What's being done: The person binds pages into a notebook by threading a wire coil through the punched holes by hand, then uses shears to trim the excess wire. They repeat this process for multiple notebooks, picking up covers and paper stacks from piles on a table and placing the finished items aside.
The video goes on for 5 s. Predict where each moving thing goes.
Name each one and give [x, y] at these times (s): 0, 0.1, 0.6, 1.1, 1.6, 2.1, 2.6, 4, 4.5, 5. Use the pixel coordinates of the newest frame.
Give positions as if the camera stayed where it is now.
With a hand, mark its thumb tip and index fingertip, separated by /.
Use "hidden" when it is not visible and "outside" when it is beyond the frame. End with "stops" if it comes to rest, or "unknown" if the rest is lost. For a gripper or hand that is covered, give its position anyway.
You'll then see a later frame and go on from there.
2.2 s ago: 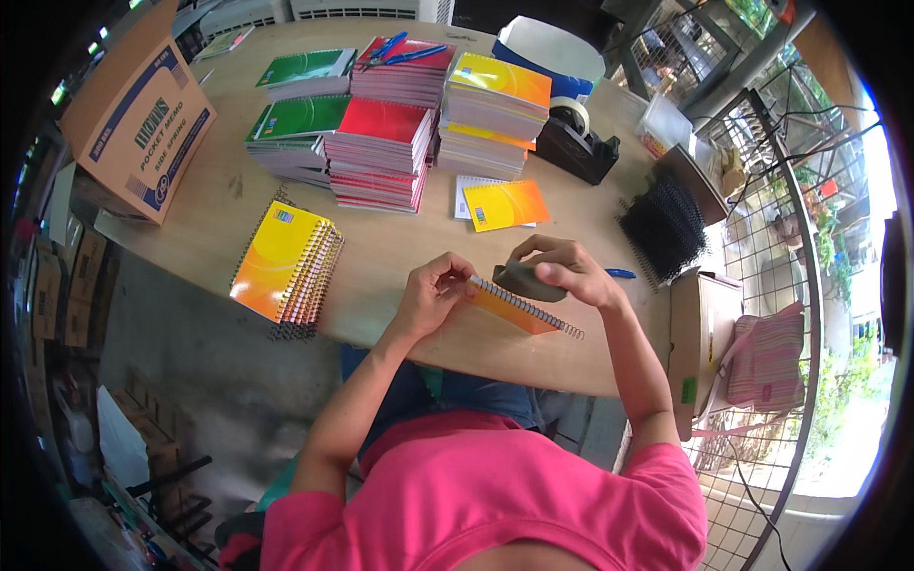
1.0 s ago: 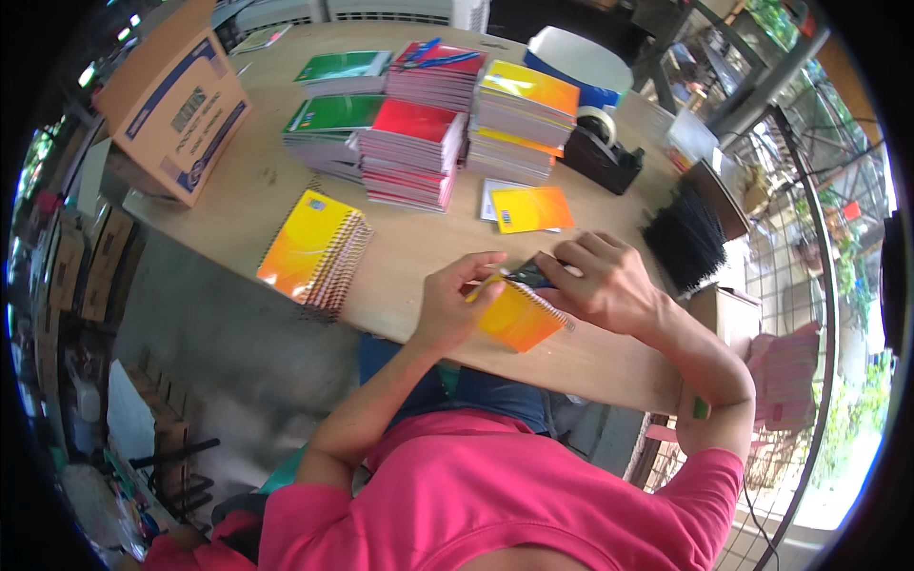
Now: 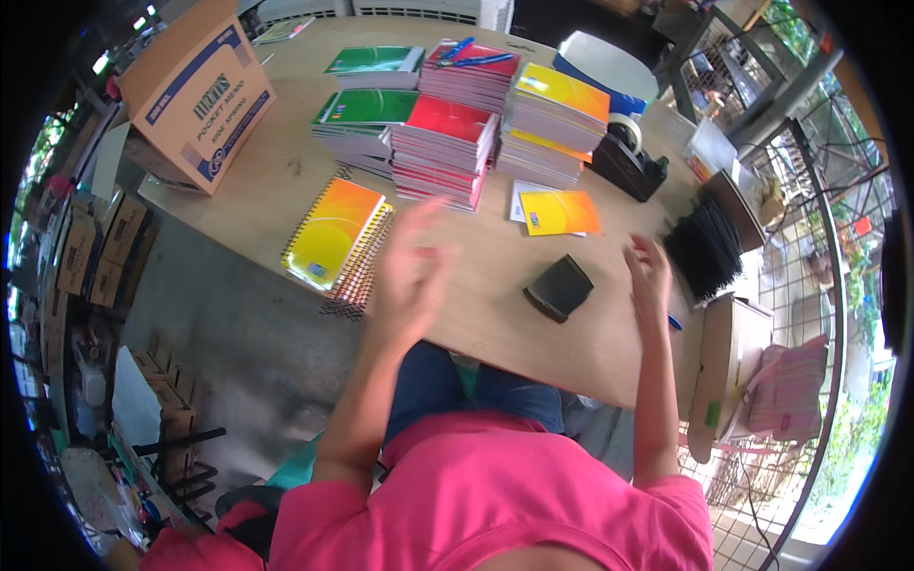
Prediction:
dark rubber pad: [558, 288] [558, 288] [563, 284] [640, 272] [640, 272] [640, 272] [640, 272] [640, 272] [640, 272] [627, 261]
yellow-orange notebook: [558, 213] [558, 213] [558, 204] [556, 272] [573, 282] [560, 287] [559, 291] [554, 297] [552, 299] [556, 306]
black wire coil: hidden hidden hidden hidden hidden [619, 291] [601, 314] [602, 317] [594, 318] [619, 328]
left hand: [455, 253]/[439, 205] [528, 212]/[508, 188] [521, 200]/[517, 175] [521, 270]/[530, 255] [542, 274]/[542, 266] [536, 281]/[528, 270] [539, 288]/[529, 277] [564, 307]/[525, 275] [561, 311]/[525, 281] [562, 316]/[533, 285]
right hand: [623, 251]/[632, 238] [611, 215]/[626, 212] [549, 281]/[585, 231] [580, 275]/[586, 257] [683, 268]/[688, 264] [620, 299]/[612, 281] [596, 314]/[592, 301] [596, 313]/[593, 305] [581, 322]/[585, 304] [616, 272]/[630, 254]

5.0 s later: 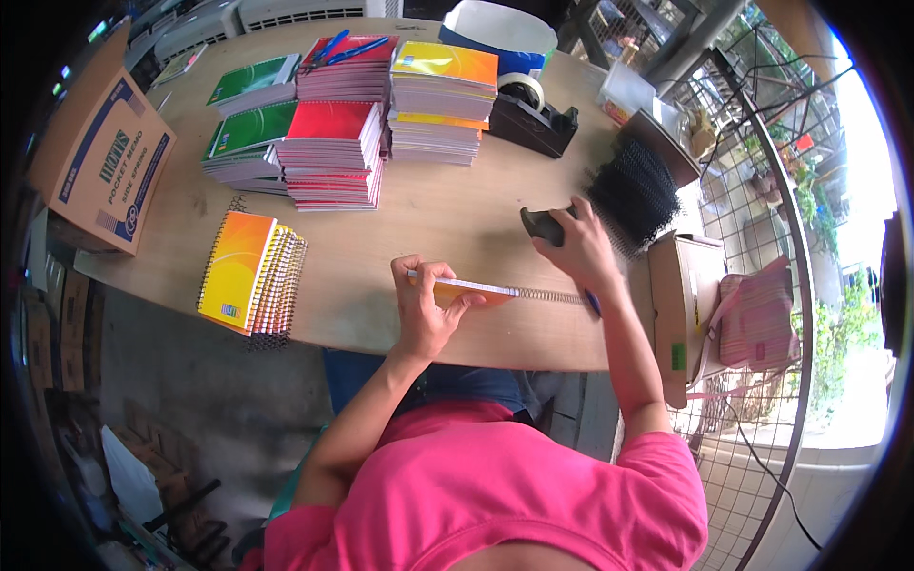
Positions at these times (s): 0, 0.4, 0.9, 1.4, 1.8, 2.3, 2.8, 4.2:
dark rubber pad: [546, 224] [533, 286] [506, 260] [555, 279] [543, 263] [525, 263] [491, 266] [507, 251]
blue-handled wire cutters: [591, 301] [591, 301] [591, 301] [591, 301] [591, 301] [591, 301] [591, 301] [496, 250]
yellow-orange notebook: [466, 293] [467, 294] [470, 297] [468, 291] [475, 288] [481, 287] [474, 294] [472, 323]
black wire coil: [548, 295] [541, 314] [530, 312] [530, 311] [540, 304] [525, 292] [503, 295] [492, 301]
left hand: [485, 297]/[447, 273] [486, 297]/[454, 270] [475, 294]/[450, 262] [436, 272]/[434, 267] [432, 270]/[435, 265] [438, 273]/[437, 265] [445, 272]/[438, 251] [451, 281]/[419, 226]
right hand: [536, 238]/[548, 216] [560, 284]/[518, 281] [523, 272]/[511, 264] [588, 267]/[539, 283] [594, 247]/[538, 260] [551, 250]/[516, 260] [503, 258]/[487, 257] [503, 269]/[477, 243]

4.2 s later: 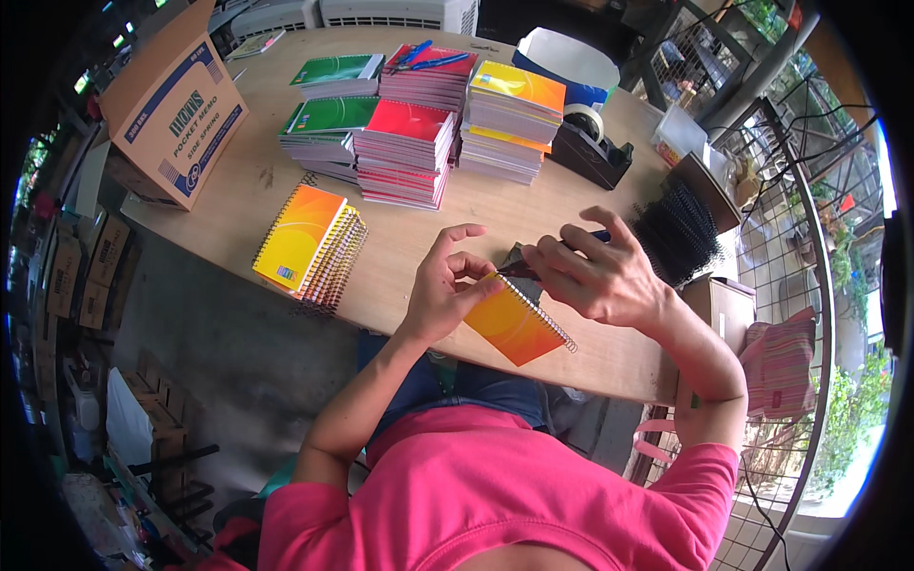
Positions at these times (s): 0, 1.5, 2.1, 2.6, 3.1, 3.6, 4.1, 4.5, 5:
dark rubber pad: [521, 277] [521, 277] [521, 277] [521, 277] [521, 277] [521, 277] [521, 277] [521, 277] [573, 259]
blue-handled wire cutters: [550, 256] [623, 297] stops
yellow-orange notebook: [516, 323] [294, 233] stops
stack of yellow unbound notebooks: [514, 101] [514, 101] [509, 102] [529, 109] [546, 116] [590, 138] [521, 211] [513, 192] [515, 207]
left hand: [501, 284]/[479, 229] [423, 106]/[421, 96] [499, 60]/[473, 77] [523, 68]/[490, 88] [526, 132]/[492, 109] [514, 165]/[509, 129] [426, 152]/[469, 161] [471, 174]/[466, 183] [490, 177]/[469, 169]
right hand: [551, 279]/[532, 250] [583, 192]/[590, 171] [536, 89]/[544, 106] [558, 98]/[562, 116] [575, 110]/[572, 122] [616, 132]/[606, 138] [560, 208]/[537, 207] [540, 188]/[530, 197] [538, 287]/[564, 245]

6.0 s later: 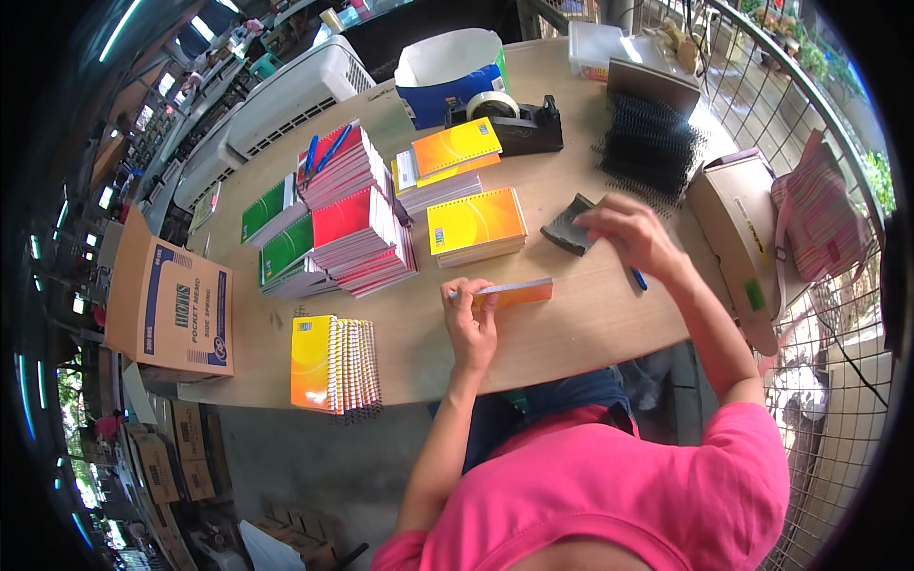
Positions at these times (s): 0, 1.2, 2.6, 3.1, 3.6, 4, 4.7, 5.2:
dark rubber pad: [570, 226] [570, 226] [570, 273] [554, 288] [542, 272] [536, 272] [528, 285] [528, 285]
blue-handled wire cutters: [637, 274] [637, 274] [637, 274] [637, 274] [637, 274] [637, 274] [536, 256] [470, 271]
yellow-orange notebook: [507, 294] [510, 296] [521, 308] [529, 312] [536, 304] [551, 306] [531, 316] [525, 324]
black wire coil: [600, 228] [560, 281] [590, 301] [584, 308] [566, 297] [558, 296] [530, 289] [533, 299]
left hand: [498, 292]/[485, 285] [497, 295]/[486, 290] [534, 307]/[490, 292] [545, 306]/[502, 291] [502, 303]/[487, 291] [507, 298]/[484, 277] [492, 304]/[436, 263] [487, 305]/[429, 269]
right hand: [594, 230]/[586, 219] [551, 294]/[548, 275] [587, 269]/[565, 281] [564, 271]/[558, 277] [553, 267]/[543, 274] [548, 271]/[535, 260] [567, 261]/[556, 218] [533, 268]/[504, 255]

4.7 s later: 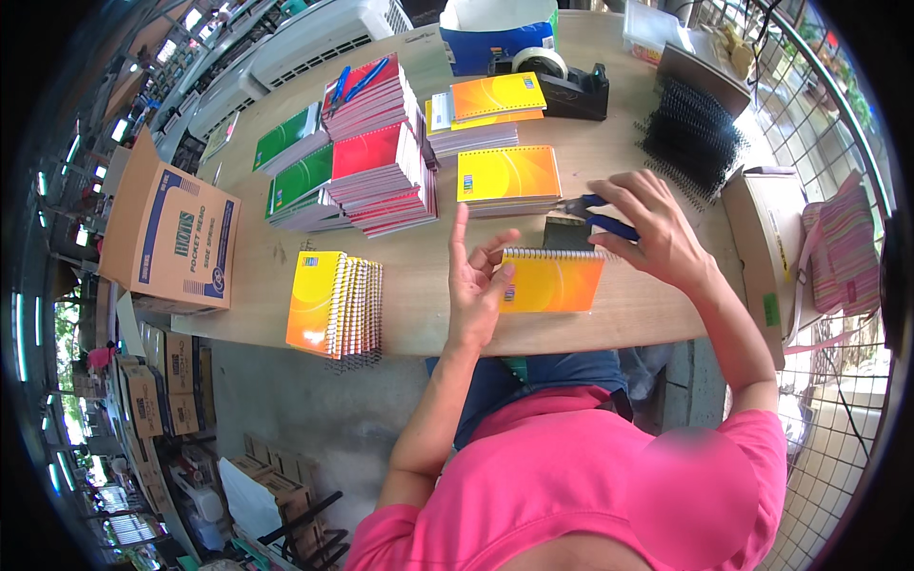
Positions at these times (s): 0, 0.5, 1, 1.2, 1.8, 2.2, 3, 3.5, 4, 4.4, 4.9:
dark rubber pad: [567, 234] [567, 234] [567, 234] [567, 234] [567, 234] [567, 234] [567, 234] [567, 234] [567, 234] [567, 234] [587, 245]
blue-handled wire cutters: [597, 216] [550, 209] [520, 258] [556, 229] [654, 234] [666, 232] stops
yellow-orange notebook: [551, 283] [544, 290] [543, 295] [518, 283] [320, 297] [310, 301] stops
yellow-orange notebook: [508, 173] [508, 173] [508, 173] [508, 173] [508, 173] [503, 174] [497, 265] [507, 270] [509, 270] [510, 272] [515, 284]
black wire coil: [556, 254] [557, 266] [552, 271] [504, 249] [294, 292] stops
black wire coil: hidden hidden hidden hidden hidden hidden [634, 188] [580, 248] [567, 261] [561, 264] [579, 281]
left hand: [515, 263]/[461, 211] [509, 264]/[452, 216] [507, 267]/[456, 220] [439, 281]/[415, 245] [292, 333]/[275, 318] [475, 169]/[454, 168] [475, 268]/[470, 255] [488, 265]/[481, 258] [489, 265]/[480, 261] [490, 266]/[481, 263] [509, 281]/[490, 271]
right hand: [602, 233]/[599, 185] [569, 233]/[541, 213] [567, 266]/[555, 245] [598, 227]/[585, 198] [659, 244]/[667, 208] [616, 255]/[616, 197] [635, 203]/[626, 188] [568, 257]/[556, 242] [567, 264]/[558, 255] [559, 273]/[554, 255] [576, 261]/[571, 237]

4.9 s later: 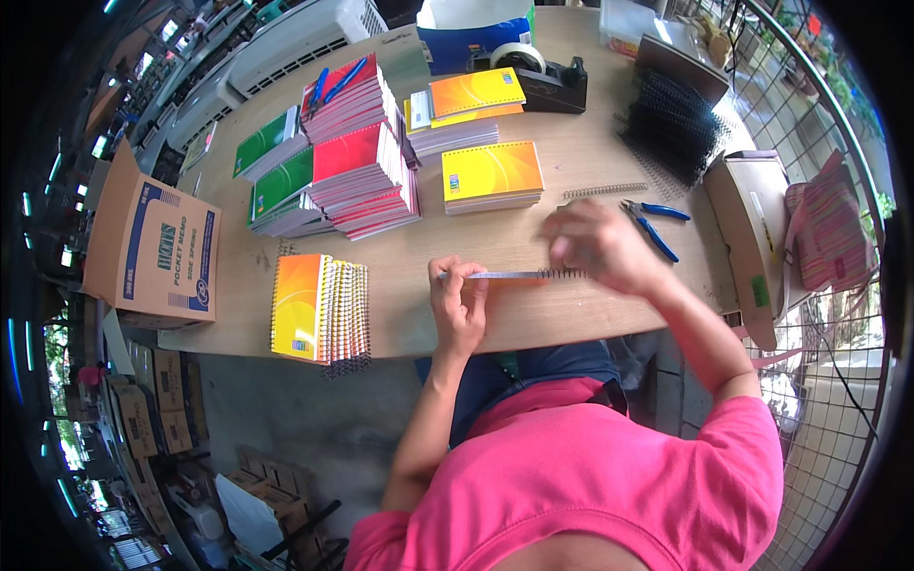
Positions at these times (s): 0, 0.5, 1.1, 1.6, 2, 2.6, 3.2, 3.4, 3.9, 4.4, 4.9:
dark rubber pad: [583, 240] [598, 245] [580, 255] [554, 238] [530, 240] [518, 265] [518, 265] [518, 265] [518, 265] [518, 265] [582, 233]
blue-handled wire cutters: [651, 223] [651, 223] [651, 223] [651, 223] [651, 223] [613, 216] [530, 256] [576, 231] [650, 221] stops
yellow-orange notebook: [503, 278] [523, 282] [541, 286] [544, 285] [548, 282] [532, 290] [530, 305] [487, 312] [311, 314] [294, 308] [294, 308]
yellow-orange notebook: [491, 170] [491, 170] [491, 170] [491, 170] [491, 170] [491, 170] [491, 170] [491, 170] [491, 170] [489, 169] [472, 169]
black wire coil: [567, 273] [615, 295] [595, 289] [571, 285] [562, 274] [543, 268] [541, 281] [498, 297] [357, 301] [273, 302] [273, 302]
black wire coil: [606, 188] [606, 188] [606, 188] [606, 188] [606, 188] [606, 188] [606, 188] [606, 188] [606, 188] [603, 188] [622, 208]
left hand: [497, 276]/[477, 267] [539, 280]/[495, 262] [555, 279]/[510, 256] [505, 266]/[493, 256] [506, 264]/[484, 244] [493, 272]/[456, 225] [496, 277]/[459, 236] [425, 287]/[425, 273] [316, 254]/[323, 244] [444, 165]/[421, 158] [452, 164]/[424, 161]
right hand: [563, 253]/[557, 228] [602, 264]/[575, 257] [572, 263]/[557, 244] [556, 261]/[548, 246] [539, 255]/[529, 235] [613, 237]/[618, 192] [562, 267]/[546, 246] [581, 243]/[570, 210] [592, 273]/[589, 225] [613, 190]/[609, 171] [573, 269]/[560, 222]

